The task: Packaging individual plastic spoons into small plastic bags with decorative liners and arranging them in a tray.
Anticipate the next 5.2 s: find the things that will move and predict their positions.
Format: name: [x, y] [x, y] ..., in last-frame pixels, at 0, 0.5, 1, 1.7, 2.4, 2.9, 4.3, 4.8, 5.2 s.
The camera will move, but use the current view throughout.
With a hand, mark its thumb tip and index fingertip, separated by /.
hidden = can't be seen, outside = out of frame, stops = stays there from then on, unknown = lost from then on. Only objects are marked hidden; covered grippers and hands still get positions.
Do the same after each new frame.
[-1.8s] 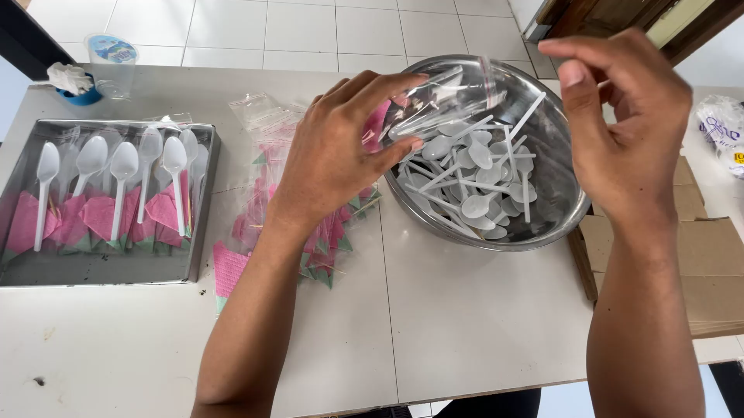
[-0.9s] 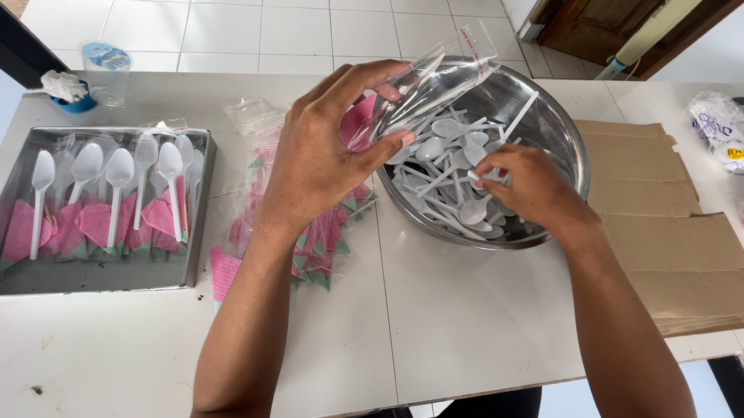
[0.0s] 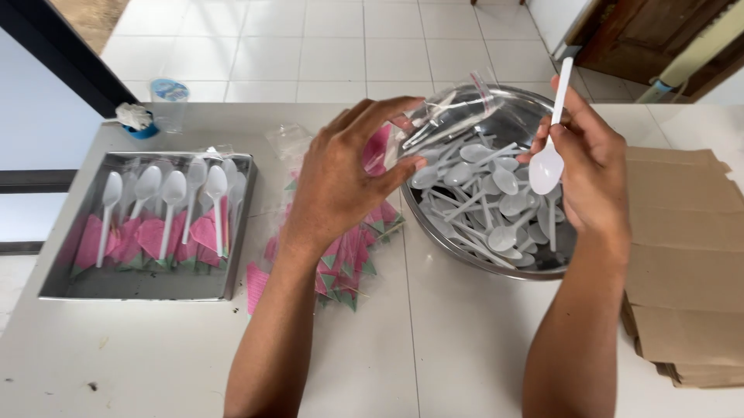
clear bag with pink liner: [421, 125] [412, 127] [418, 130] [437, 143] [421, 151] [426, 150] [440, 146] [442, 142] [460, 145]
white plastic spoon: [556, 125] [556, 100] [570, 118] [474, 145] [424, 161] [414, 163] [426, 169] [434, 167] [454, 166]
left hand: [425, 160]/[419, 101] [412, 157]/[411, 103] [408, 159]/[413, 104] [434, 171]/[438, 120] [437, 173]/[443, 124] [441, 174]/[448, 121] [426, 159]/[431, 144] [435, 155]/[434, 140] [451, 165]/[444, 142]
right hand: [551, 127]/[558, 78] [577, 131]/[555, 95] [615, 119]/[598, 100] [540, 128]/[516, 112] [494, 136]/[485, 133] [466, 157]/[481, 100] [488, 141]/[509, 86] [488, 141]/[559, 63] [460, 168]/[460, 154]

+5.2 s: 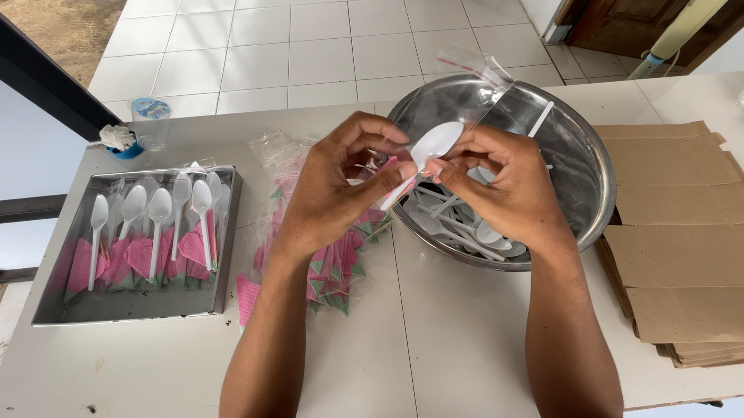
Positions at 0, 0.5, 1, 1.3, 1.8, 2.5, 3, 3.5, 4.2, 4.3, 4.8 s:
clear bag with pink liner: [418, 145] [438, 153] [351, 124] [179, 170] [173, 229] stops
white plastic spoon: [418, 166] [442, 166] [367, 132] [191, 166] [179, 232] stops
clear bag with pink liner: hidden hidden hidden hidden hidden [293, 216] [302, 192] [421, 172] [418, 169] [420, 166] [403, 159]
left hand: [411, 166]/[405, 142] [421, 191]/[407, 195] [359, 169]/[357, 133] [190, 194]/[158, 158] [186, 243]/[170, 223] [306, 225]/[282, 205] [300, 188]/[307, 164] [402, 190]/[410, 191] [416, 183]/[415, 164] [427, 189]/[429, 169] [415, 167]/[405, 183]
right hand: [426, 167]/[425, 152] [451, 147]/[479, 170] [562, 100]/[553, 76] [537, 115]/[525, 94] [507, 142]/[489, 121] [500, 149]/[480, 126] [472, 155]/[452, 137] [470, 129]/[471, 91] [452, 137]/[462, 129] [446, 140]/[456, 133] [441, 152]/[442, 134]

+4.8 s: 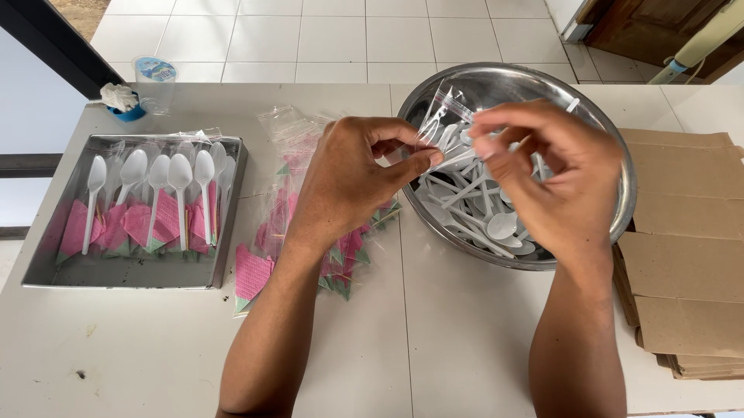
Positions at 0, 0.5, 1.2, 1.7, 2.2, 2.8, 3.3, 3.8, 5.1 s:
clear bag with pink liner: [432, 142] [417, 146] [423, 136] [431, 133] [424, 133] [418, 133] [427, 130] [431, 128] [434, 135]
white plastic spoon: [508, 222] [508, 222] [508, 222] [508, 222] [508, 222] [508, 222] [516, 224] [557, 127] [539, 107]
left hand: [443, 152]/[431, 168] [428, 171]/[421, 156] [444, 183]/[462, 93] [419, 140]/[452, 103] [423, 156]/[440, 98] [417, 151]/[430, 99] [427, 152]/[434, 101] [433, 156]/[435, 98] [436, 156]/[444, 100]
right hand: [476, 138]/[478, 118] [455, 147]/[461, 147] [455, 153]/[437, 120] [463, 143]/[441, 116] [514, 108]/[488, 105] [513, 209]/[495, 208] [520, 219]/[507, 221] [567, 115]/[558, 91] [583, 85]/[607, 81]

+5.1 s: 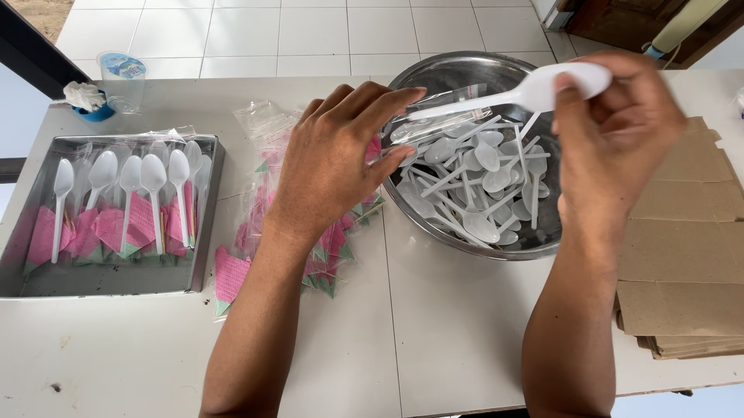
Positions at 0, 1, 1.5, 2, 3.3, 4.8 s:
clear bag with pink liner: [409, 128] [396, 131] [394, 130] [406, 127] [54, 182] [95, 205]
white plastic spoon: [514, 96] [396, 138] [385, 141] [404, 143] [51, 182] [90, 206]
left hand: [412, 149]/[417, 91] [408, 152]/[419, 93] [421, 158]/[418, 91] [401, 144]/[414, 104] [50, 202]/[42, 184] [292, 180]/[269, 160]
right hand: [557, 72]/[580, 67] [458, 117]/[443, 102] [442, 134]/[429, 111] [461, 120]/[456, 100] [516, 115]/[526, 57] [501, 141]/[490, 90]

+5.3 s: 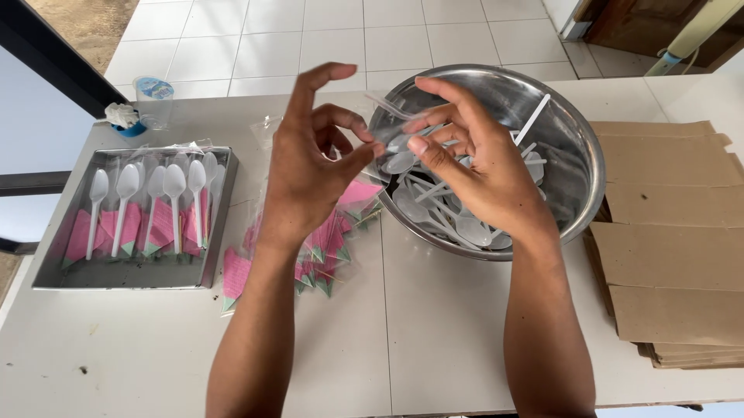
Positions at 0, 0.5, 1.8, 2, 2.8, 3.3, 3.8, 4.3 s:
clear bag with pink liner: [372, 157] [383, 149] [381, 156] [382, 151] [398, 117] [382, 121] [385, 120] [387, 125]
left hand: [382, 149]/[354, 75] [393, 140]/[390, 150] [388, 160]/[385, 155] [366, 157]/[373, 168] [407, 178]/[397, 91] [364, 131]/[386, 97] [370, 132]/[387, 92] [392, 142]/[394, 98]
right hand: [415, 144]/[419, 84] [428, 126]/[429, 111] [399, 142]/[398, 143] [420, 129]/[414, 132] [422, 129]/[409, 106] [423, 126]/[403, 114] [426, 124]/[405, 105] [412, 140]/[393, 119]

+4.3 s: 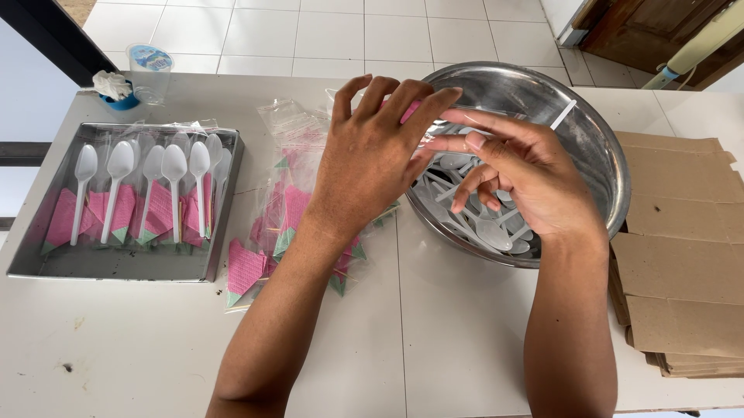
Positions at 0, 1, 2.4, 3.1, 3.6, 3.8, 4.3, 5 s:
clear bag with pink liner: [436, 121] [420, 126] [411, 121] [418, 120] [416, 123] [412, 119] [414, 118] [417, 126]
white plastic spoon: hidden [498, 154] [527, 114] [542, 113] [496, 126] [539, 114] [567, 123] [449, 124]
left hand: [433, 139]/[449, 92] [413, 150]/[424, 98] [412, 146]/[417, 90] [421, 148]/[423, 92] [417, 154]/[428, 96] [415, 148]/[424, 94] [410, 147]/[422, 88] [417, 154]/[430, 95]
right hand: [468, 140]/[442, 114] [546, 131]/[530, 128] [592, 108]/[612, 68] [615, 113]/[630, 101] [586, 117]/[590, 122] [618, 115]/[630, 120] [653, 129]/[660, 130] [519, 129]/[505, 132]

